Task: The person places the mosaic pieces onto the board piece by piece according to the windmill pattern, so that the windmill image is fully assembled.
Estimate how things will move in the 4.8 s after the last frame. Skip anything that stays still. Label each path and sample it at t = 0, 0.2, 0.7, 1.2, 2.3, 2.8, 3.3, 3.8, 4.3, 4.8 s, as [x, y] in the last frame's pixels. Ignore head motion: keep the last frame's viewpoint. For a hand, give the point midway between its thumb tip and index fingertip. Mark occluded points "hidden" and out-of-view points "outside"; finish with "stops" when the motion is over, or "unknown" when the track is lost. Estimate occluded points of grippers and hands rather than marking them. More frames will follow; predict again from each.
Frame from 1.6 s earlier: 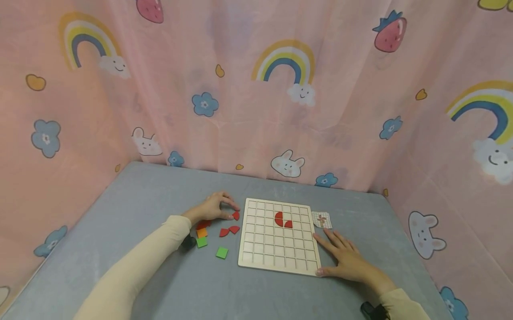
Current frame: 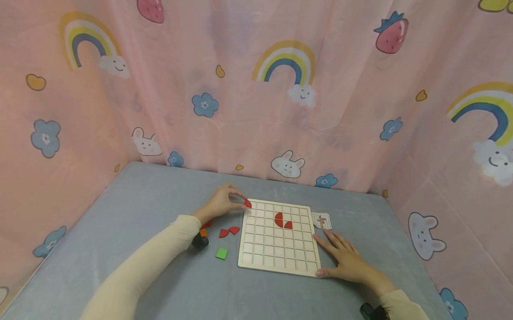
red quarter-circle mosaic piece: [248, 204] [260, 203] [290, 210] [300, 223] stops
left hand: [254, 203] [266, 203] [295, 209] [306, 222] [303, 224] [303, 225] [303, 224] [303, 225] [302, 225] [300, 218]

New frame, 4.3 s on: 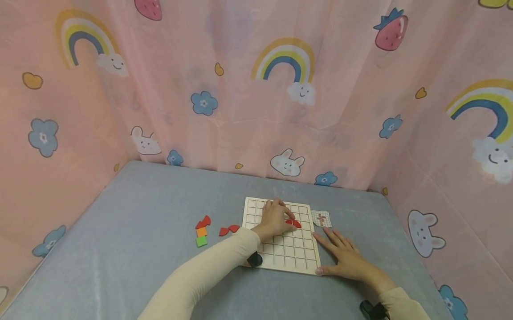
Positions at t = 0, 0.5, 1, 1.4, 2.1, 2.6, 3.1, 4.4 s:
left hand: [302, 223] [300, 216] [259, 213] [240, 223] [243, 228] [244, 230] [245, 230] [232, 233]

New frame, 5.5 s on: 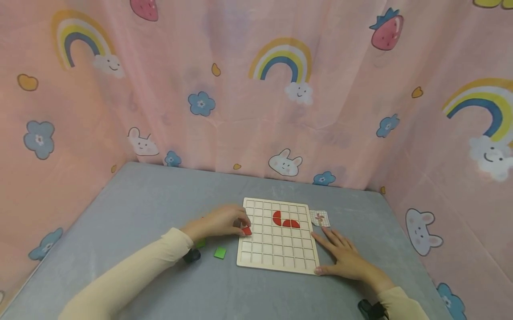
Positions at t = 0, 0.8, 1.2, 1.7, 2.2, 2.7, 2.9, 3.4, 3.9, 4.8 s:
red quarter-circle mosaic piece: [247, 230] [265, 230] [267, 229] stops
left hand: [255, 231] [273, 228] stops

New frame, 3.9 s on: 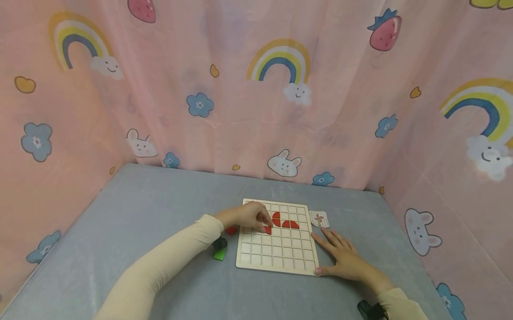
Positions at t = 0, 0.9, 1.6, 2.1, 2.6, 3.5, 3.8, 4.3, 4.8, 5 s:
red quarter-circle mosaic piece: hidden hidden hidden [197, 228] [197, 228] [198, 227] [198, 228] [198, 227] [208, 226] [216, 228]
left hand: [275, 228] [276, 228] [271, 213] [235, 204] [213, 219] [205, 226] [204, 227] [204, 227] [215, 227] [222, 228]

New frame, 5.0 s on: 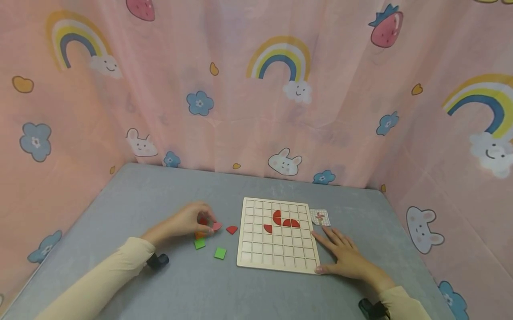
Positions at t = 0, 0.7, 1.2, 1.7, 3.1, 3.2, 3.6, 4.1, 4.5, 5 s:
red quarter-circle mosaic piece: [216, 227] [251, 225] [272, 228] [277, 228] stops
left hand: [223, 227] [258, 226] [277, 228] [283, 230] stops

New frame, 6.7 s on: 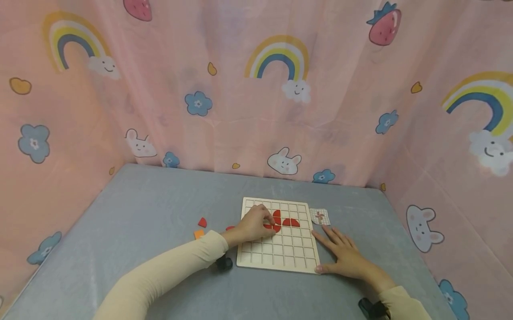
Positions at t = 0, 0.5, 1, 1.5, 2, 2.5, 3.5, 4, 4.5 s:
left hand: [282, 229] [281, 223] [251, 208] [219, 211] [212, 220] [210, 221] [210, 221] [211, 219] [217, 216]

